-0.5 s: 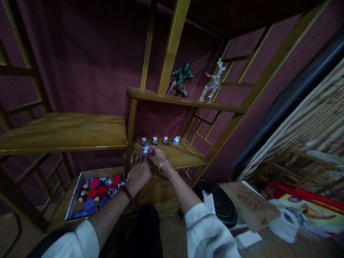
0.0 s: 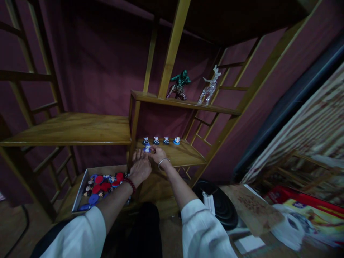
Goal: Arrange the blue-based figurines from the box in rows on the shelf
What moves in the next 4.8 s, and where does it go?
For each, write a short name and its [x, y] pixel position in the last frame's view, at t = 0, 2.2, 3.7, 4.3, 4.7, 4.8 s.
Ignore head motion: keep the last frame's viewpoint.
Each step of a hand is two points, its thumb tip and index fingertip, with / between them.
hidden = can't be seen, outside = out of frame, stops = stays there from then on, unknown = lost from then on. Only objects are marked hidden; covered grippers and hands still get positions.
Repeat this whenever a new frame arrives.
left hand: [148, 161]/[147, 153] [107, 216]/[112, 202] [85, 205]/[91, 198] stops
right hand: [148, 154]/[149, 149] [110, 201]/[104, 202] [98, 207]/[94, 203] [96, 205]/[95, 199] [96, 203]/[95, 198] unknown

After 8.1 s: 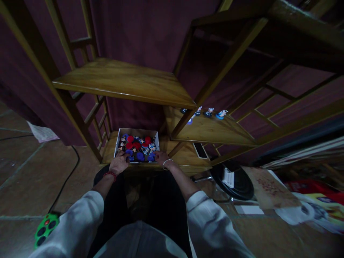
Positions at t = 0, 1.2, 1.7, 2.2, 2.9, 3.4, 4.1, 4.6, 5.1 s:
right hand: [157, 157]/[152, 154] [157, 160]/[150, 157] [154, 158]/[149, 156] [154, 160]/[150, 156] [155, 159]/[151, 152] [154, 157]/[151, 151] [151, 157]/[149, 153] [145, 153]/[144, 150] [145, 155]/[145, 151]

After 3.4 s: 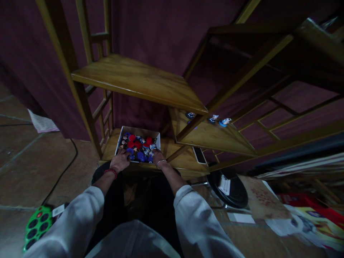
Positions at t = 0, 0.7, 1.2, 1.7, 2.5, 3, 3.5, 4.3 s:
left hand: [129, 157]/[131, 155] [129, 158]/[131, 154] [129, 158]/[131, 155] [130, 157]/[132, 155] [130, 153]/[131, 149] [132, 152]/[131, 149] [133, 152]/[132, 147] [134, 152]/[134, 151]
right hand: [154, 157]/[152, 152] [152, 157]/[150, 154] [147, 153]/[146, 150] stops

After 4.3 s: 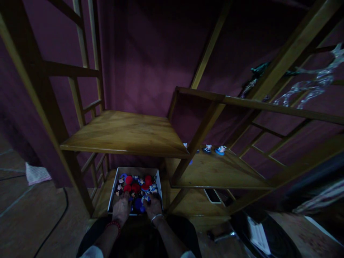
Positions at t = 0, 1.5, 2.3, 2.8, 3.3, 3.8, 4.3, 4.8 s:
left hand: [129, 201]/[129, 198] [131, 205]/[132, 197] [132, 207]/[134, 199] [132, 205]/[133, 198] [132, 204]/[131, 200] [133, 204]/[131, 200] stops
right hand: [145, 200]/[145, 195] [141, 205]/[141, 197] [137, 200]/[138, 193] stops

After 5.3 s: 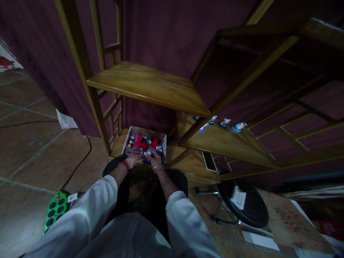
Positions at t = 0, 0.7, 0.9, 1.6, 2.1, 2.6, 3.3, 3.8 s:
left hand: [144, 152]/[143, 153] [144, 153]/[143, 153] [144, 153]/[143, 153] [144, 154]/[142, 154] [143, 153]/[142, 153] [144, 153]/[143, 153] [145, 155]/[146, 150] [149, 158]/[151, 153]

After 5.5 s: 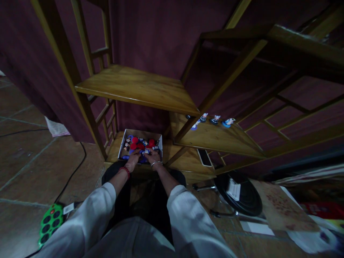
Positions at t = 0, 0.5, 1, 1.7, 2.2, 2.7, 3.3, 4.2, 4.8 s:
white figurine with purple-blue base: [146, 152] [146, 151] [146, 151] [147, 152] [148, 152] [144, 153] [141, 154] [137, 156] [138, 154]
left hand: [142, 155]/[143, 150] [140, 154]/[141, 148] [140, 155]/[140, 149] [143, 156]/[144, 151] [143, 154]/[143, 151] [137, 156]/[138, 150] [134, 157]/[135, 152] [134, 159]/[135, 157] [133, 158]/[135, 155]

